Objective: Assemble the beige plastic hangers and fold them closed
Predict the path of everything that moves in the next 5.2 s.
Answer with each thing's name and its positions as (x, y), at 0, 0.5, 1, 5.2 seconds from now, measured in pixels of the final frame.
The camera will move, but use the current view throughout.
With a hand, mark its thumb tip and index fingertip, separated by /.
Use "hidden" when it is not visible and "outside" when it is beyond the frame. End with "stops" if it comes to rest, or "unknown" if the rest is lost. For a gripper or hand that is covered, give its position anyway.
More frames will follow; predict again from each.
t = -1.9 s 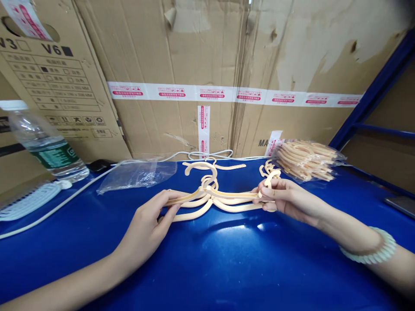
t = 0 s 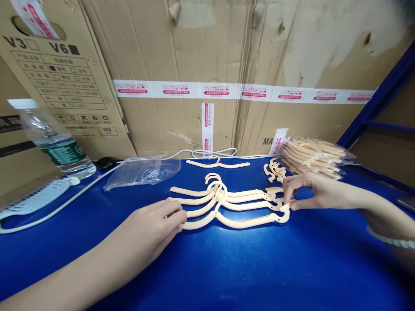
beige plastic hanger: (216, 211) (216, 202) (215, 197) (221, 207)
beige hanger end piece: (285, 210) (277, 200) (275, 199) (283, 200)
left hand: (182, 220)/(179, 231) (176, 209)/(182, 215) (173, 200)/(180, 204) (198, 172)/(202, 172)
right hand: (288, 207)/(287, 207) (284, 196)/(283, 199) (282, 196)/(282, 199) (347, 125)/(345, 116)

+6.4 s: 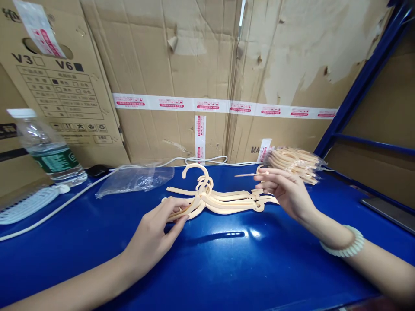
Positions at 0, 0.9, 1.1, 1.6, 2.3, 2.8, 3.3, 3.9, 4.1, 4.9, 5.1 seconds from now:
beige plastic hanger: (207, 206) (207, 206) (207, 206) (207, 206) (207, 206) (207, 206) (207, 206) (207, 206) (206, 205) (212, 192) (212, 192)
beige plastic hanger: (202, 197) (203, 201) (202, 202) (204, 201) (202, 199) (198, 193) (208, 214) (207, 212) (206, 212) (211, 198) (211, 198)
stack of beige plastic hangers: (209, 196) (209, 196) (209, 196) (209, 196) (209, 196) (209, 196) (209, 196) (209, 196) (208, 196) (213, 184) (213, 184)
beige hanger end piece: (257, 175) (258, 182) (260, 186) (255, 190) (261, 188) (266, 175) (269, 202) (265, 217) (266, 213) (269, 204) (269, 204)
left hand: (185, 215)/(189, 208) (184, 214)/(190, 208) (184, 214)/(190, 209) (184, 216)/(191, 213) (186, 218)/(192, 212) (183, 212)/(189, 208) (184, 226)/(188, 231) (182, 222)/(192, 221) (192, 224)/(199, 201) (210, 208)/(202, 182) (210, 209)/(202, 182)
right hand: (267, 172)/(259, 172) (250, 198)/(252, 195) (251, 198)/(253, 197) (251, 207)/(254, 205) (246, 206)/(256, 204) (268, 174)/(266, 177) (269, 201)/(271, 201) (258, 199)/(249, 195) (238, 218)/(234, 191) (277, 176)/(251, 169) (266, 175)/(246, 171)

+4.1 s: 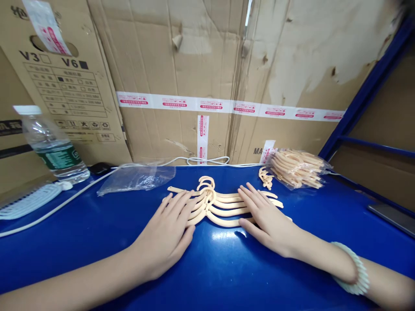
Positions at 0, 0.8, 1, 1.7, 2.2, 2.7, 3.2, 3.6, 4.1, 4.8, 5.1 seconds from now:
beige plastic hanger: (207, 206) (213, 193) (213, 193) (213, 195) (214, 185) stops
beige plastic hanger: (207, 213) (212, 199) (212, 199) (212, 200) (214, 190) stops
stack of beige plastic hangers: (209, 197) (214, 185) (214, 185) (214, 186) (214, 178) stops
beige hanger end piece: (267, 200) (267, 200) (267, 200) hidden hidden hidden hidden hidden hidden (271, 184) (268, 181)
beige hanger end piece: (268, 217) (271, 207) (271, 207) hidden hidden hidden hidden hidden hidden (274, 189) (271, 187)
pile of beige hanger end pieces: (266, 178) (263, 176) (261, 176) (250, 170) stops
left hand: (192, 225)/(200, 202) (210, 209)/(203, 182) (211, 210)/(204, 182) (209, 205)/(203, 184) (213, 194)/(205, 177) (209, 195)/(204, 178) (197, 220)/(205, 197) (181, 215)/(191, 198) (179, 209)/(188, 199) (206, 203)/(202, 179) (204, 195)/(201, 176)
right hand: (239, 221)/(236, 193) (280, 178)/(253, 170) (268, 177)/(248, 172) (235, 192)/(237, 173) (232, 189)/(233, 175) (236, 189)/(235, 175) (238, 188)/(234, 176) (240, 184)/(233, 179) (242, 181)/(238, 182) (235, 193)/(239, 174) (231, 195)/(236, 176)

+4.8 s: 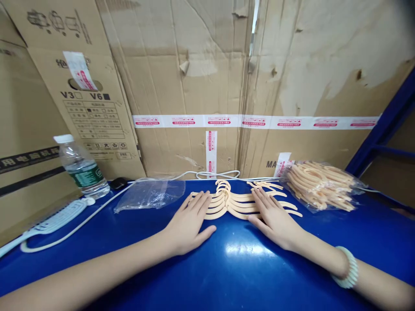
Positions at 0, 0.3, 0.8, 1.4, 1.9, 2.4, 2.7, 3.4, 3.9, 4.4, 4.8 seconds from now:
beige plastic hanger: (227, 204) (225, 203) (219, 198) stops
beige plastic hanger: (227, 209) (225, 208) (221, 206) (221, 206) (221, 206) (221, 206) (222, 204) (231, 197) (244, 217) (243, 218) (245, 224)
beige hanger end piece: (287, 206) (284, 202) (272, 198) stops
beige hanger end piece: (292, 213) (288, 210) (275, 205) (275, 205) (275, 205) (275, 205) (275, 205) (283, 212) (289, 219) (292, 219) (293, 219)
beige hanger end piece: hidden hidden hidden (262, 180) (238, 171) (192, 213) (176, 202) (176, 193) (172, 211) stops
left hand: (214, 227)/(211, 198) (213, 216)/(210, 194) (210, 230)/(218, 203) (209, 263)/(218, 238) (204, 243)/(215, 226) (197, 208)/(199, 219) (183, 198)/(179, 207) (184, 195)/(180, 202) (186, 213)/(187, 214) (187, 220)/(183, 225) (186, 223)/(182, 227)
right hand: (246, 216)/(250, 192) (242, 217)/(247, 194) (263, 179)/(259, 177) (261, 178)/(261, 184) (239, 172)/(244, 174) (209, 211)/(212, 217) (228, 208)/(228, 202) (234, 201)/(237, 202) (248, 222)/(239, 217) (250, 223)/(241, 218) (256, 232)/(244, 223)

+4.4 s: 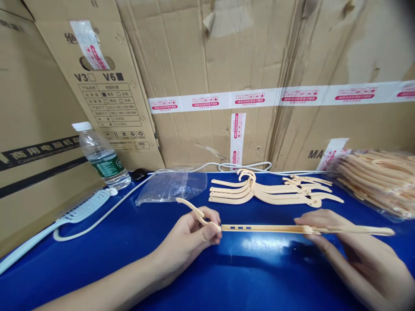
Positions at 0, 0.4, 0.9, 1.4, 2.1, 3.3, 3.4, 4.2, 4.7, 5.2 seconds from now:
beige plastic hanger: (310, 230) (310, 236) (309, 243) (311, 235) (309, 248) (314, 247) (310, 247) (298, 205) (270, 236) (271, 232)
beige hanger end piece: (368, 230) (367, 230) (360, 226) (373, 233) (373, 235) (384, 243) (385, 244) outside (413, 288) (403, 261)
beige hanger end piece: (200, 215) (202, 214) (205, 218) (203, 216) (204, 222) (205, 227) (205, 226) (203, 221) (196, 251) (177, 238)
left hand: (222, 224)/(215, 229) (222, 229)/(217, 233) (227, 236)/(223, 240) (226, 231)/(216, 236) (232, 242)/(217, 247) (235, 247)/(221, 252) (236, 247)/(219, 250) (237, 255)/(234, 248) outside (225, 269)/(236, 239)
right hand: (314, 236)/(300, 227) (316, 245)/(298, 232) (315, 250)/(300, 234) (318, 246)/(298, 227) (320, 255)/(302, 241) (326, 259)/(309, 248) (326, 260)/(308, 248) (305, 222)/(301, 208) (283, 249)/(275, 244) (295, 246)/(284, 235)

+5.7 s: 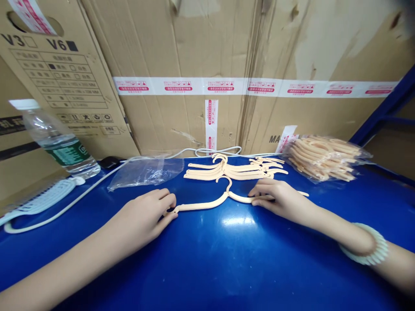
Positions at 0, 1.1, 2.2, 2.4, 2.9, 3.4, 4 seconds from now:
beige hanger end piece: (300, 194) (287, 192) (284, 187) (293, 191) stops
beige hanger end piece: hidden hidden hidden hidden (268, 153) (264, 144) (194, 207)
left hand: (175, 209)/(171, 215) (203, 258)/(223, 242) (201, 261)/(221, 242) (201, 259)/(222, 241) (202, 260)/(222, 244) (203, 259)/(223, 245) (203, 216)/(202, 216)
right hand: (253, 200)/(250, 200) (273, 180)/(271, 180) (272, 192)/(277, 194) (274, 173)/(273, 176) (265, 157)/(262, 158) (258, 146)/(257, 147) (198, 244)/(206, 226)

